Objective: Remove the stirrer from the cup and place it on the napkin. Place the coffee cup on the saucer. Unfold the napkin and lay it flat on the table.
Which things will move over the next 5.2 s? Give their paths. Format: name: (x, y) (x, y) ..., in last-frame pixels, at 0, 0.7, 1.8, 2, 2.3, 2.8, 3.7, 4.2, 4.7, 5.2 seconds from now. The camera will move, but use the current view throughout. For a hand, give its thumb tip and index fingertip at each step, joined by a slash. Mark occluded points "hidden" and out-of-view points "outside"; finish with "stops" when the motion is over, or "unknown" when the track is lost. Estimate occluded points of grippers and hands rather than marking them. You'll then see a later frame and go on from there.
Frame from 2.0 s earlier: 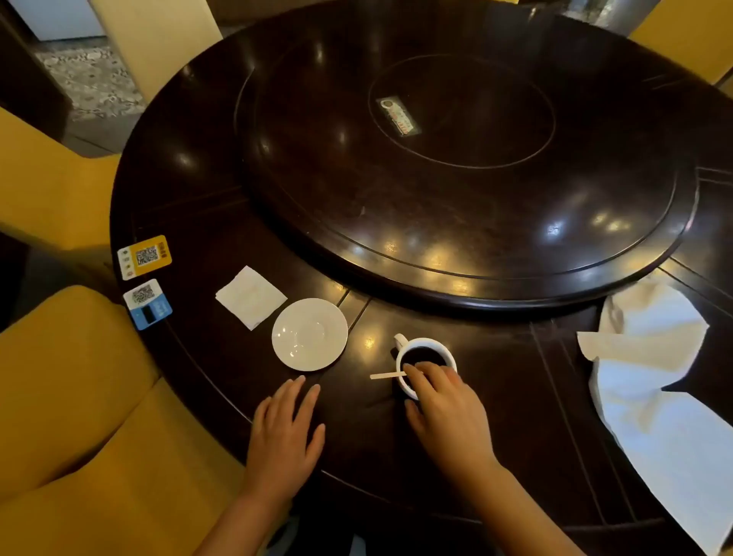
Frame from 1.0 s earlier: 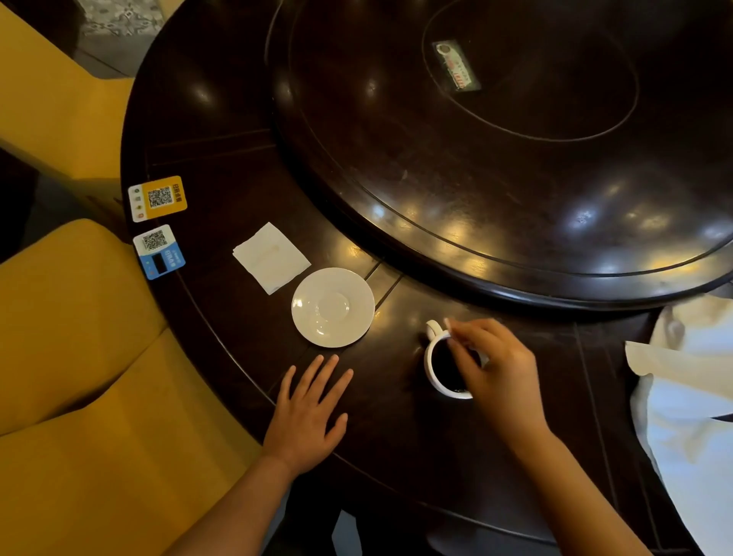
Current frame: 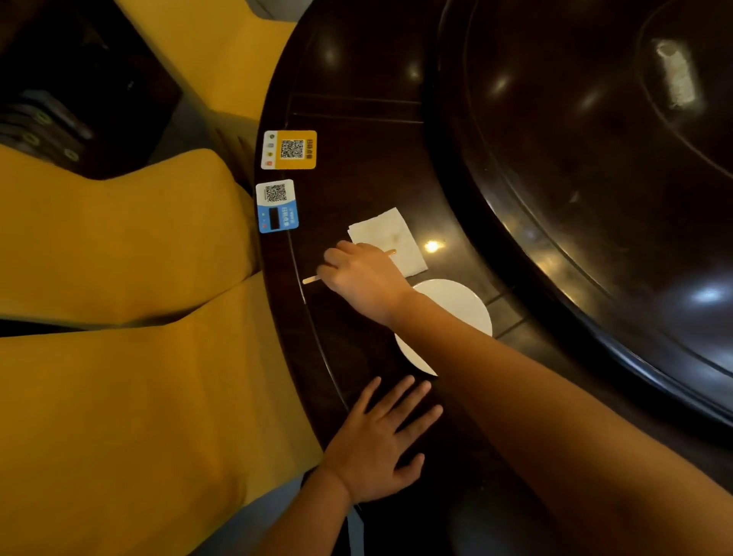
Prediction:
white coffee cup: (587, 450) (587, 450) (579, 450) (578, 448) (576, 445) (477, 336) (443, 320) stops
left hand: (422, 453)/(435, 404) (422, 456)/(434, 406) (419, 448)/(433, 401) (419, 447)/(433, 401) (418, 447)/(433, 401) (419, 451)/(436, 401) (417, 452)/(435, 401) (417, 452)/(435, 401) (418, 452)/(431, 402) (618, 537)/(603, 509)
right hand: (335, 282)/(330, 274) (339, 287)/(342, 275) (541, 470)/(606, 407) (544, 468)/(604, 404) (539, 464)/(597, 401) (445, 358)/(492, 284) (416, 336)/(452, 272) (417, 339)/(455, 270) (476, 363)/(500, 324) outside

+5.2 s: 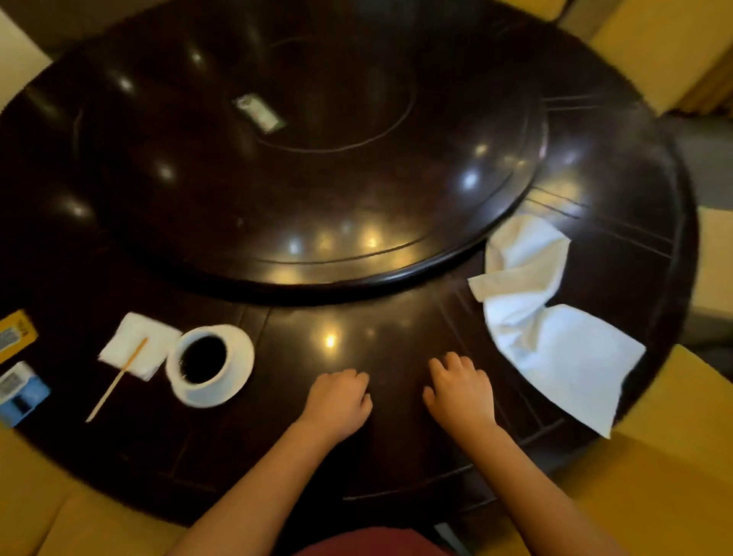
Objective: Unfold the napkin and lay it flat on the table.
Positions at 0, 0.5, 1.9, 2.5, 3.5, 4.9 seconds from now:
white cloth napkin: (547, 324) (530, 328) (450, 308) outside (378, 300) (388, 357)
left hand: (371, 386)/(366, 378) (492, 332)/(527, 318) (315, 223)/(324, 228) outside (325, 417)/(325, 415) (353, 446)/(342, 403)
right hand: (427, 386)/(433, 365) (522, 379)/(542, 335) (481, 223)/(481, 235) outside (479, 403)/(475, 398) (432, 429)/(432, 388)

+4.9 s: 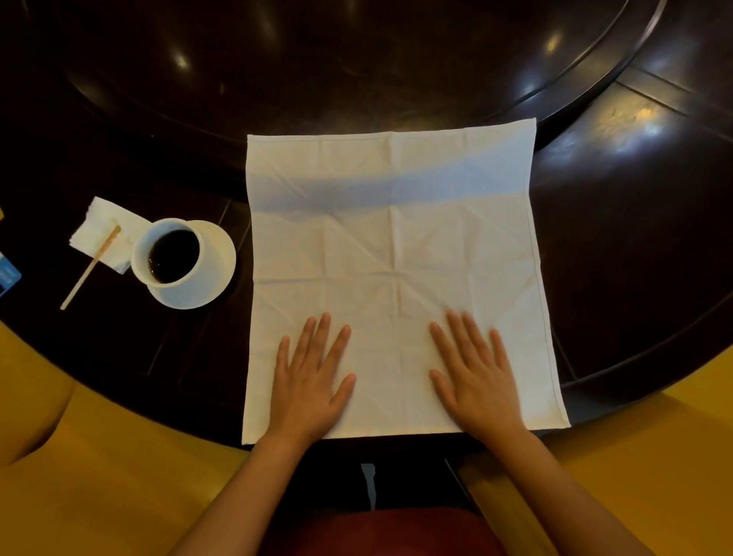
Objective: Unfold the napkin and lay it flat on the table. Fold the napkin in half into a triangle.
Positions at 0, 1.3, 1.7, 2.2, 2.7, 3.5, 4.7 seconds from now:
white cloth napkin: (396, 279) (393, 280) (393, 280) (393, 280) (397, 281) (352, 251) (341, 238)
left hand: (343, 371)/(335, 324) (337, 277)/(316, 242) (443, 390)/(445, 343) (445, 389)/(445, 341) (471, 384)/(455, 337) (304, 232)/(308, 227) (359, 284)/(340, 248)
right hand: (437, 364)/(444, 318) (464, 260)/(489, 223) (520, 449)/(489, 384) (568, 453)/(511, 406) (517, 370)/(513, 366) (340, 175)/(337, 170) (364, 260)/(355, 226)

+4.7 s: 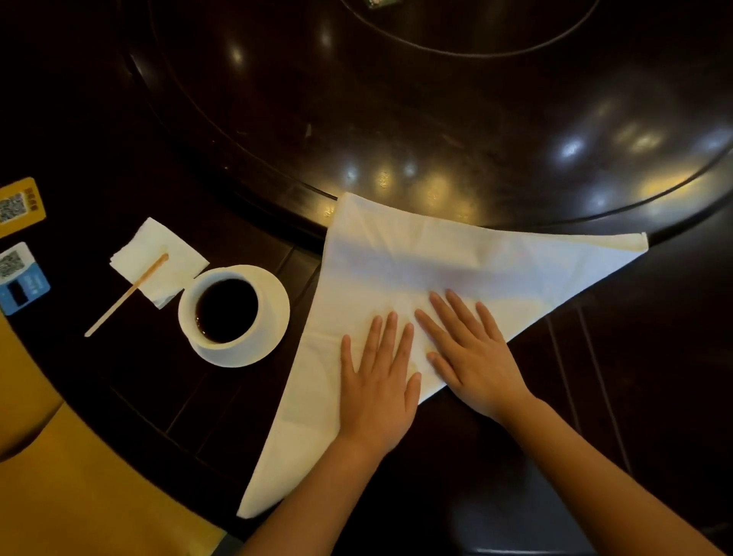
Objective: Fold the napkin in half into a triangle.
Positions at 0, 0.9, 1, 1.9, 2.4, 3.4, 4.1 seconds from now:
white cloth napkin: (401, 310) (456, 426) (456, 431) (456, 431) (456, 431) (456, 431) (430, 421)
left hand: (417, 372)/(400, 324) (438, 468)/(444, 418) (442, 462)/(443, 410) (450, 461)/(440, 406) (316, 458)/(321, 405) (422, 450)/(414, 393) (505, 473)/(495, 411)
right hand: (429, 347)/(423, 305) (450, 482)/(468, 431) (447, 479)/(467, 426) (580, 461)/(610, 416) (434, 437)/(446, 384) (459, 365)/(467, 315) (669, 532)/(692, 502)

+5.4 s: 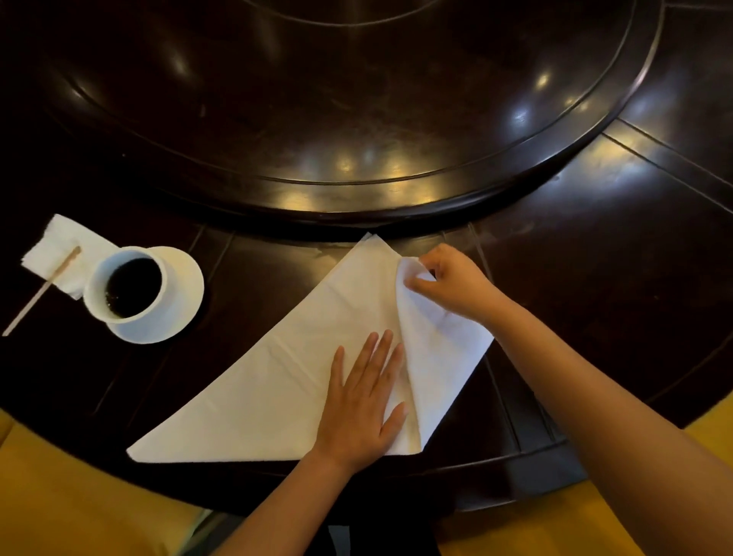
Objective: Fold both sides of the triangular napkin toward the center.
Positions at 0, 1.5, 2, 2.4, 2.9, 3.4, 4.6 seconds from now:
white cloth napkin: (349, 367) (350, 368) (344, 362) (344, 362) (331, 359) (297, 362) (374, 340)
left hand: (409, 392)/(398, 337) (407, 438)/(413, 384) (407, 448)/(421, 398) (237, 435)/(220, 395) (162, 446)/(152, 437) (189, 404)/(189, 388) (338, 342)/(336, 294)
right hand: (405, 276)/(419, 282) (425, 374)/(423, 324) (437, 331)/(450, 280) (290, 401)/(285, 348) (283, 404)/(279, 353) (194, 428)/(211, 393) (368, 286)/(359, 248)

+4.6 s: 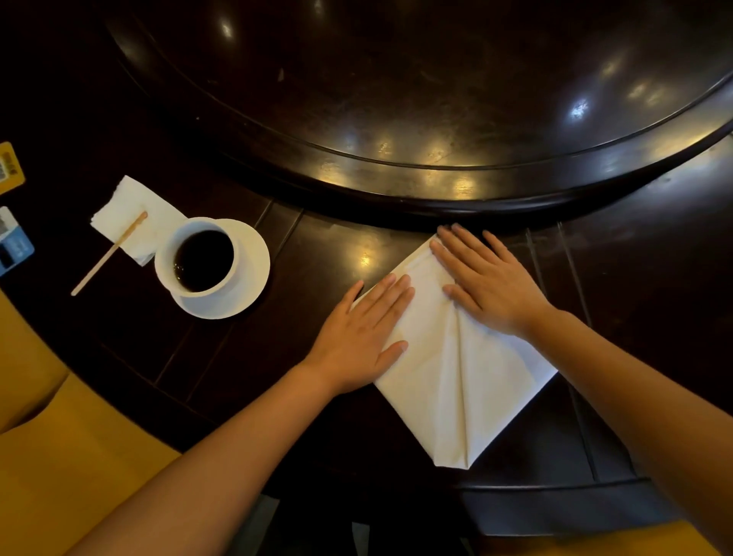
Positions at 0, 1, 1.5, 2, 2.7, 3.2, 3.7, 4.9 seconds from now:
white cloth napkin: (449, 344) (452, 349) (452, 349) (450, 347) (450, 358) (453, 346) (514, 307) (449, 345)
left hand: (403, 339)/(403, 287) (431, 339)/(426, 284) (389, 364)/(373, 311) (407, 288)/(391, 260) (397, 297)/(396, 295) (395, 277)/(399, 276) (379, 323)/(394, 297) (403, 323)/(385, 270)
right hand: (443, 283)/(434, 241) (450, 283)/(438, 239) (452, 295)/(456, 246) (499, 290)/(510, 276) (489, 305)/(498, 305) (498, 298)/(499, 303) (579, 374)/(566, 341) (427, 292)/(431, 245)

